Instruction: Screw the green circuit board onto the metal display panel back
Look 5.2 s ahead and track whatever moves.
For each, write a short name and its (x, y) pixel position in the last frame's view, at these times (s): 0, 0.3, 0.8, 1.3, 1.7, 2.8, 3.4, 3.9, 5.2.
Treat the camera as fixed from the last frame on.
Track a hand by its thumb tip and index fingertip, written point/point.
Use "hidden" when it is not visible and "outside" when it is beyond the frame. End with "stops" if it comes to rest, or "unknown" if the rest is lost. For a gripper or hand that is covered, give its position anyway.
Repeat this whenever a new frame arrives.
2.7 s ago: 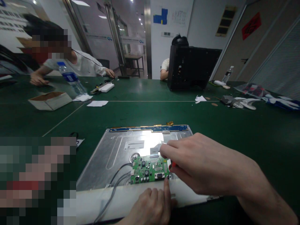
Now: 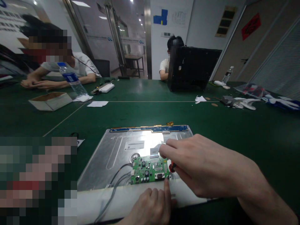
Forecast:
right hand: (176, 168)/(169, 164) (172, 166)/(170, 162) (173, 166)/(169, 162) (174, 166)/(170, 162) (176, 169)/(171, 165) (176, 169)/(168, 162) (177, 169)/(169, 162) (176, 168)/(171, 164) (171, 162)/(173, 159)

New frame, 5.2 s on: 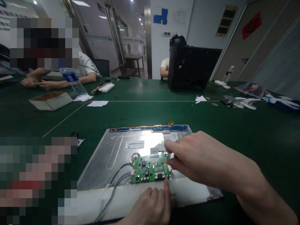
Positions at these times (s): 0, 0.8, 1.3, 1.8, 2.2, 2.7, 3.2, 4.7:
orange-handled screwdriver: (174, 161) (172, 167) (173, 165) (174, 168) (176, 160) (173, 168) (174, 163) (174, 163)
right hand: (171, 160)/(173, 158) (177, 169)/(169, 167) (166, 160)/(169, 156) (174, 174)/(170, 168) (167, 165)/(172, 159) (174, 174)/(170, 169) (174, 166)/(170, 162) (174, 166)/(171, 163)

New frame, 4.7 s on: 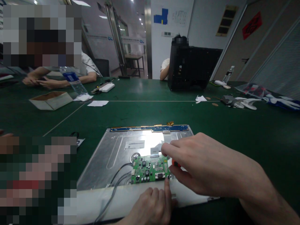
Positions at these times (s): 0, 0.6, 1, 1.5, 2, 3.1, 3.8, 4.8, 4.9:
right hand: (174, 167)/(171, 164) (176, 167)/(171, 164) (168, 168)/(171, 160) (170, 171)/(169, 161) (175, 173)/(170, 165) (174, 165)/(170, 162) (175, 170)/(171, 166) (175, 167)/(171, 165) (173, 170)/(171, 164)

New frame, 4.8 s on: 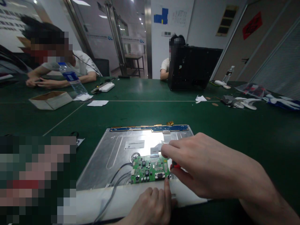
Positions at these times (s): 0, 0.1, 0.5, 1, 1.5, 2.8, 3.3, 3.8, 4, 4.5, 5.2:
left hand: (170, 199)/(168, 188) (170, 198)/(168, 188) (170, 199)/(168, 185) (170, 199)/(169, 184) (166, 177)/(165, 173) (165, 175)/(171, 168) (167, 176)/(172, 170) (168, 175)/(170, 176) (168, 174)/(170, 176) (168, 175)/(169, 177) (169, 175)/(172, 175)
right hand: (175, 167)/(171, 165) (173, 170)/(171, 164) (175, 166)/(171, 163) (176, 166)/(172, 163) (175, 173)/(171, 165) (172, 172)/(165, 165) (171, 172)/(165, 166) (173, 171)/(170, 166) (170, 169)/(170, 165) (171, 167)/(170, 164) (174, 172)/(171, 168)

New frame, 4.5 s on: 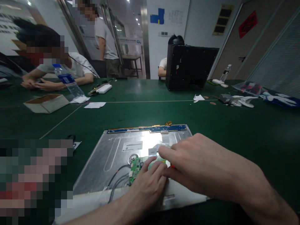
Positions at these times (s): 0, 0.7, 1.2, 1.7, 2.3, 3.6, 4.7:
right hand: (167, 168)/(167, 166) (171, 174)/(169, 170) (169, 171)/(167, 164) (171, 172)/(168, 166) (170, 168)/(167, 166) (172, 171)/(166, 166) (176, 172)/(165, 168)

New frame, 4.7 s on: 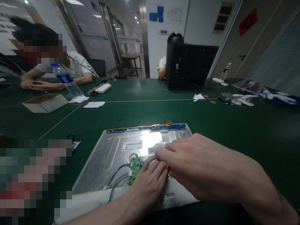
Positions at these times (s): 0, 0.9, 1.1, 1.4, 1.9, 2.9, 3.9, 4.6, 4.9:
orange-handled screwdriver: (169, 168) (170, 168) (170, 168) (170, 168) (171, 166) (169, 169) (179, 163) (187, 155) (194, 148)
left hand: (164, 174)/(169, 172) (164, 174)/(169, 173) (165, 175)/(168, 173) (165, 174)/(169, 172) (166, 174)/(169, 175) (166, 175)/(170, 172) (166, 173)/(168, 173) (167, 175)/(168, 171) (149, 156)/(150, 150)
right hand: (176, 171)/(164, 167) (175, 173)/(164, 167) (176, 172)/(166, 168) (176, 172)/(167, 168) (169, 171)/(166, 164) (181, 169)/(168, 170) (182, 163)/(178, 163) (184, 160)/(182, 155) (186, 148)/(187, 145)

